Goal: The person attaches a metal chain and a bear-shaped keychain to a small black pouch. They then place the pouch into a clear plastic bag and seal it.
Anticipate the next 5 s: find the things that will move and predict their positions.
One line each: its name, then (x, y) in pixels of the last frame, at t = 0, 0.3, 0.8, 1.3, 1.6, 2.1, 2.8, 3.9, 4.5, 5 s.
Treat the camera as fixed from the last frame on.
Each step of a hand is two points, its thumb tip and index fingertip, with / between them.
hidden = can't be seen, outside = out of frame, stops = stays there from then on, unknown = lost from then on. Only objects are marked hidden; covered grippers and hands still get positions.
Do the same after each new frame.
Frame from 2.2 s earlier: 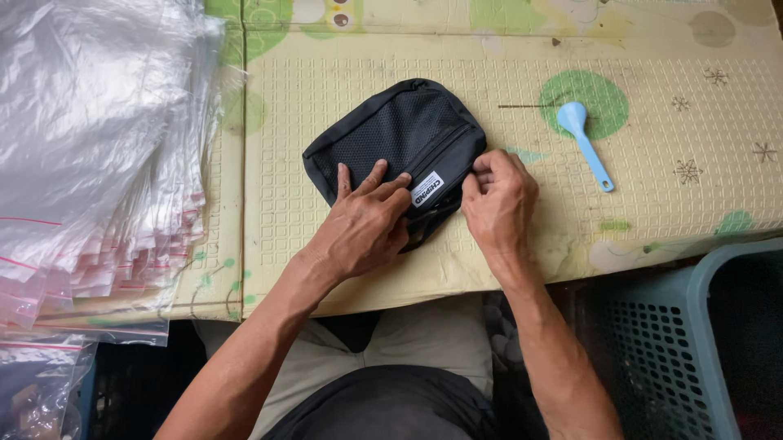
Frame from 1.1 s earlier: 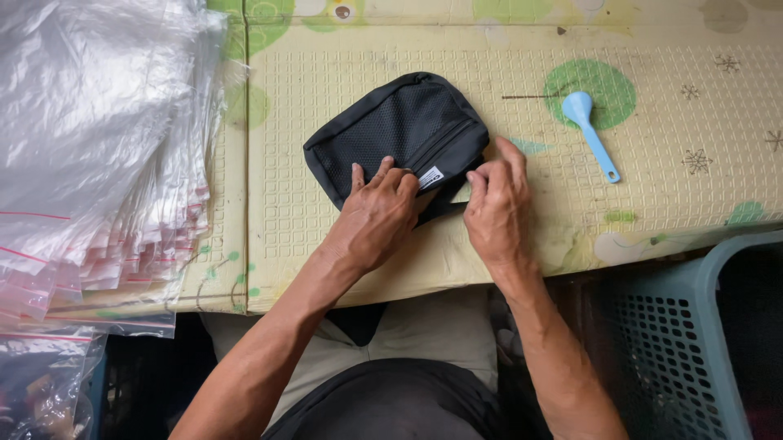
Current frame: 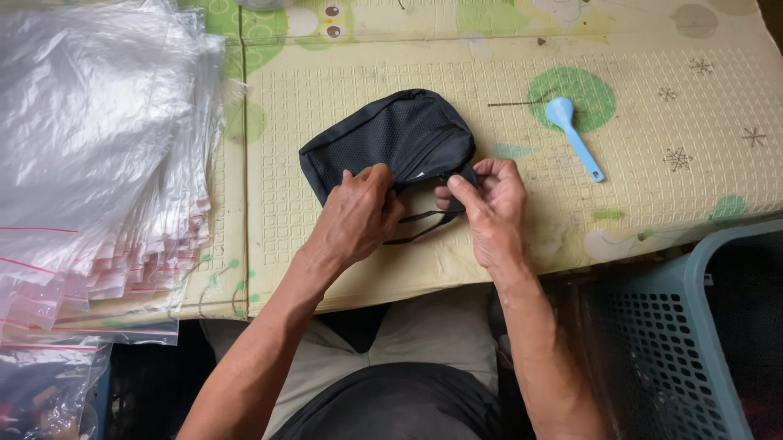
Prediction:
left hand: (392, 199)/(386, 196) (402, 210)/(392, 195) (397, 205)/(403, 196) (401, 205)/(405, 199) (399, 205)/(400, 196) (400, 205)/(400, 200) (408, 204)/(400, 199) (407, 205)/(400, 199) (408, 205)/(399, 200) (396, 209)/(401, 206)
right hand: (453, 175)/(474, 168) (466, 178)/(472, 177) (460, 168)/(463, 167) (456, 170)/(467, 167) (465, 173)/(473, 167) (460, 175)/(480, 161) (465, 186)/(484, 173) (472, 177)/(475, 166) (452, 181)/(471, 168) (469, 154)/(483, 136)

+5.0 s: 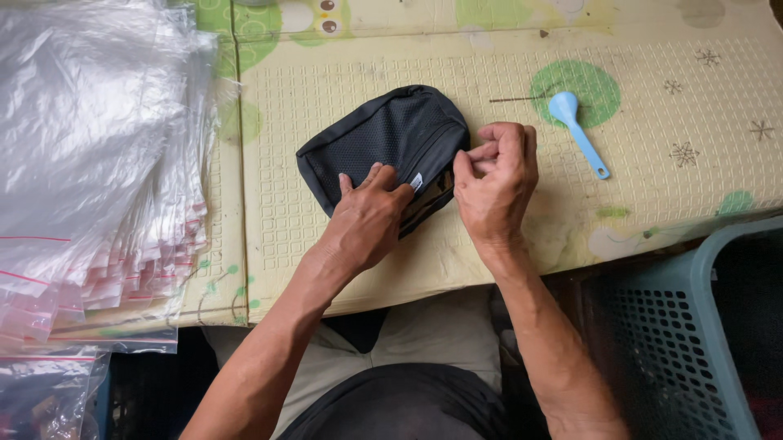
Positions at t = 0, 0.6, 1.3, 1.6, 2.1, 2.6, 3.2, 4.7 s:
left hand: (397, 209)/(402, 206) (398, 204)/(405, 205) (442, 162)/(462, 133) (442, 170)/(463, 137) (444, 178)/(469, 143) (442, 186)/(467, 142) (448, 200)/(468, 144) (432, 198)/(468, 150)
right hand: (471, 152)/(486, 135) (457, 165)/(470, 136) (464, 176)/(469, 175) (463, 173)/(465, 171) (468, 169)/(469, 168) (450, 195)/(460, 183) (457, 178)/(461, 176) (463, 167)/(466, 163)

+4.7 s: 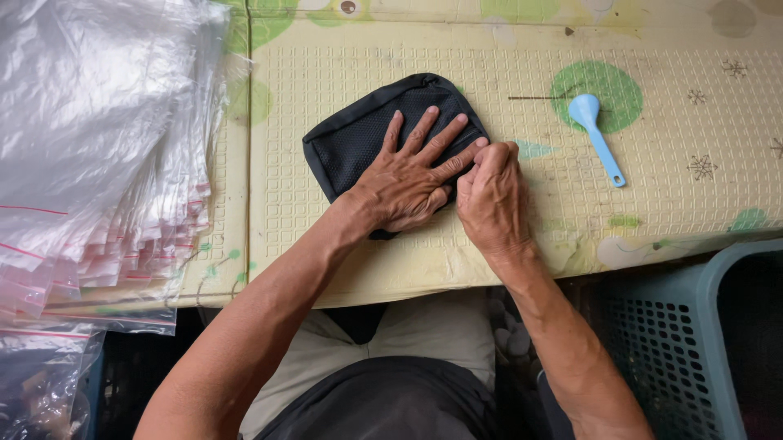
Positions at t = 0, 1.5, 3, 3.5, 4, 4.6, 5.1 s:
small black zip pouch: (396, 154) (386, 142) stops
thin metal ball chain: hidden outside (354, 82) (359, 83) (361, 80) (360, 72) (359, 73)
left hand: (442, 194)/(483, 147) (415, 149)/(412, 141) (342, 47)/(334, 34) (340, 40)/(327, 29) stops
right hand: (477, 165)/(481, 161) outside (359, 75)/(362, 80) (359, 82)/(359, 84) (359, 71)/(349, 76) (364, 80)/(354, 76) (366, 83)/(356, 88)

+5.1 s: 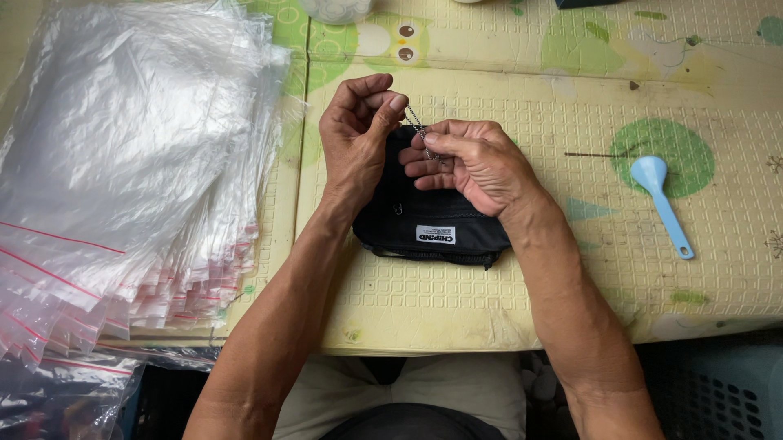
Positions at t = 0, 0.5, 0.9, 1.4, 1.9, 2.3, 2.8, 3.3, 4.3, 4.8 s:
thin metal ball chain: (418, 131) (411, 125) (406, 119) (411, 128) (413, 128) (410, 126) (415, 127) (411, 124) (421, 127) (480, 169)
left hand: (400, 99)/(388, 83) (388, 91)/(379, 79) (382, 92)/(371, 80) (383, 110)/(365, 76) (386, 111)/(364, 69) (381, 108)/(356, 63) (380, 107)/(361, 66) (378, 98)/(358, 70) (417, 114)/(403, 106) (439, 149)/(433, 134)
right hand: (425, 142)/(413, 144) (421, 142)/(410, 141) (426, 140)/(413, 133) (429, 141)/(420, 124) (432, 139)/(435, 133) (431, 142)/(431, 134) (437, 137)/(438, 130) (430, 137)/(433, 126) (427, 122)/(421, 127) (486, 165)/(481, 171)

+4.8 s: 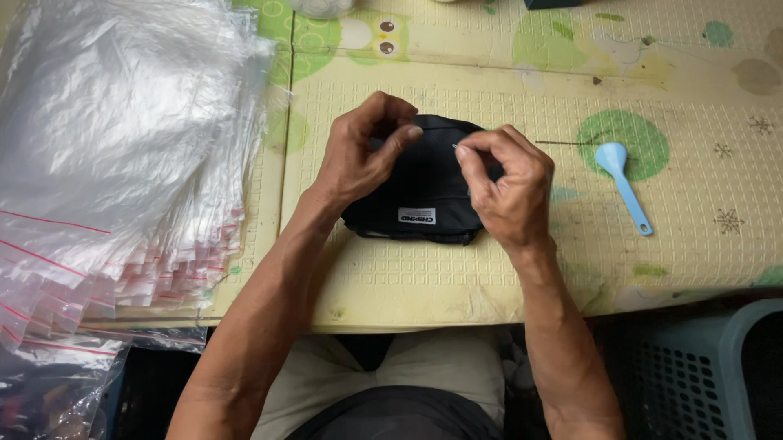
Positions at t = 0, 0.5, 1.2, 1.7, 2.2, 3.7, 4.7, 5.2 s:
thin metal ball chain: (456, 147) (488, 220) (477, 234) (469, 233) (464, 228) hidden (457, 227) (454, 229)
left hand: (419, 130)/(413, 116) (466, 234)/(477, 233) (455, 211)/(461, 211) (456, 212)/(461, 208) (454, 210)/(460, 207) (460, 223)/(465, 211) (450, 217)/(453, 203) (451, 216)/(452, 204)
right hand: (462, 143)/(458, 148) (496, 218)/(492, 218) (483, 229)/(481, 236) (475, 228)/(474, 231) (470, 224)/(469, 230) (464, 226)/(467, 232) (466, 226)/(465, 232) (461, 229)/(459, 237)

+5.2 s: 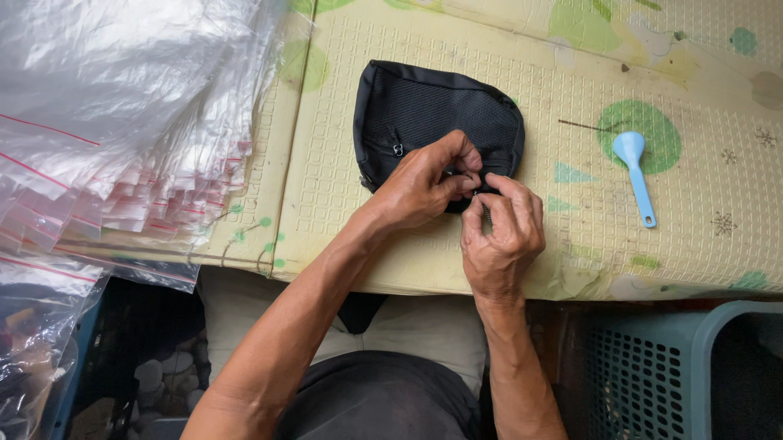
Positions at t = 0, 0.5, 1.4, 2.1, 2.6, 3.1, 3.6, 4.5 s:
thin metal ball chain: (475, 193) hidden hidden hidden hidden hidden (481, 190) (482, 213)
right hand: (481, 194)/(479, 203) (484, 196)/(483, 204) (483, 192)/(484, 195) (481, 193)/(484, 196) (485, 192)/(485, 194) (484, 189)/(488, 196) (487, 190)/(489, 197) (497, 187)/(483, 199)

